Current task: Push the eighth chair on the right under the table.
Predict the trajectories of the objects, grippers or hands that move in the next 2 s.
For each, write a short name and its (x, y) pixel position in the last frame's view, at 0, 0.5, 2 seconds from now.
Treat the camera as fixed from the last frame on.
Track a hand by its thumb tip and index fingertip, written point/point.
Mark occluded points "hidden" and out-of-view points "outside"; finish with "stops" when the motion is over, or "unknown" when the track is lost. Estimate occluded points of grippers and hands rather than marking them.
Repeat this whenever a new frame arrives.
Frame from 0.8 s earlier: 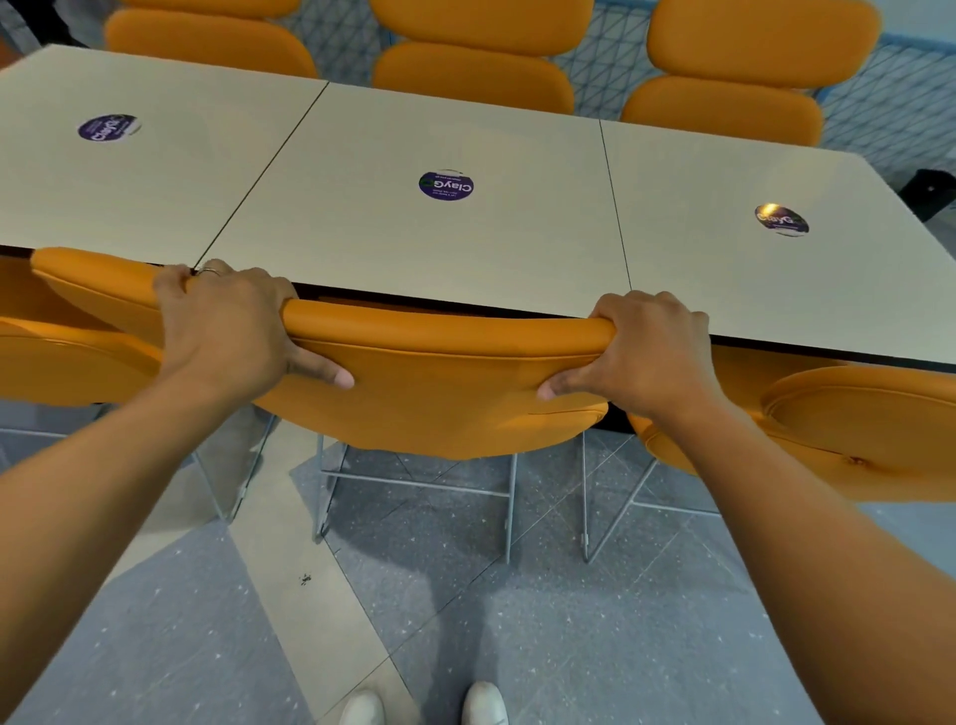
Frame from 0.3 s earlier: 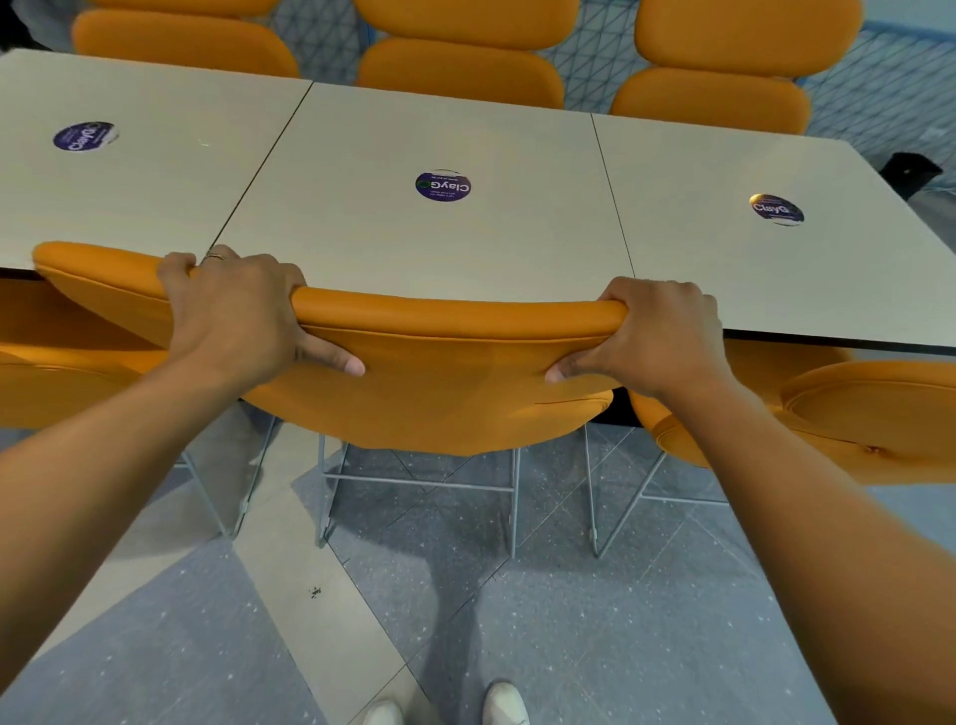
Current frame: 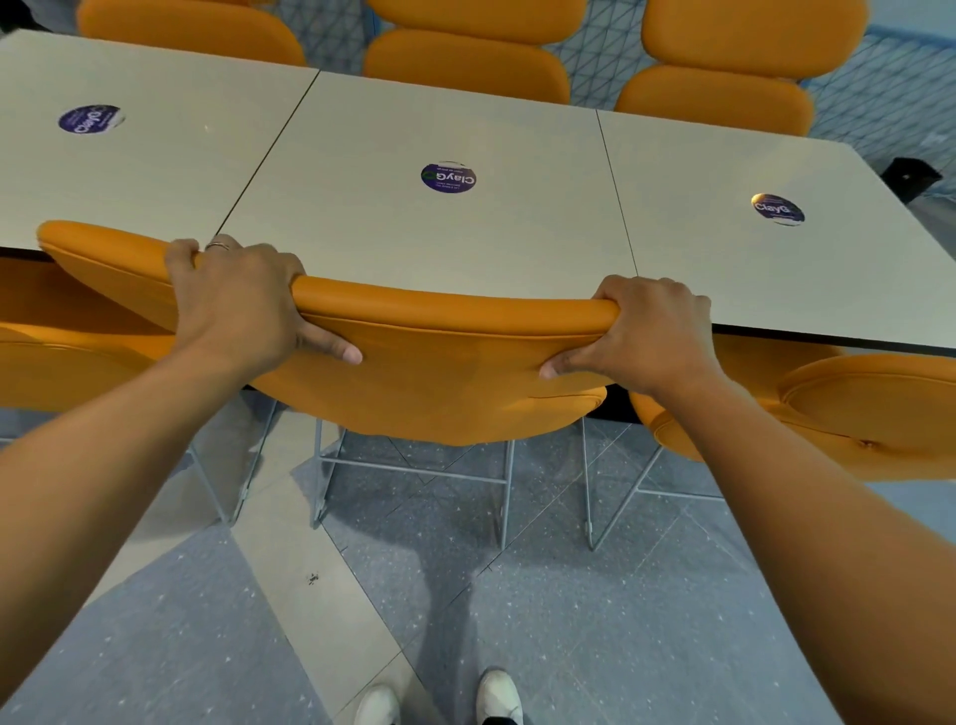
orange padded chair with metal legs: (430, 368) (424, 370) (401, 401)
left hand: (371, 354)/(293, 312) (368, 356)/(298, 306) (332, 296)/(308, 272)
right hand: (537, 368)/(592, 316) (536, 368)/(591, 317) (529, 331)/(552, 308)

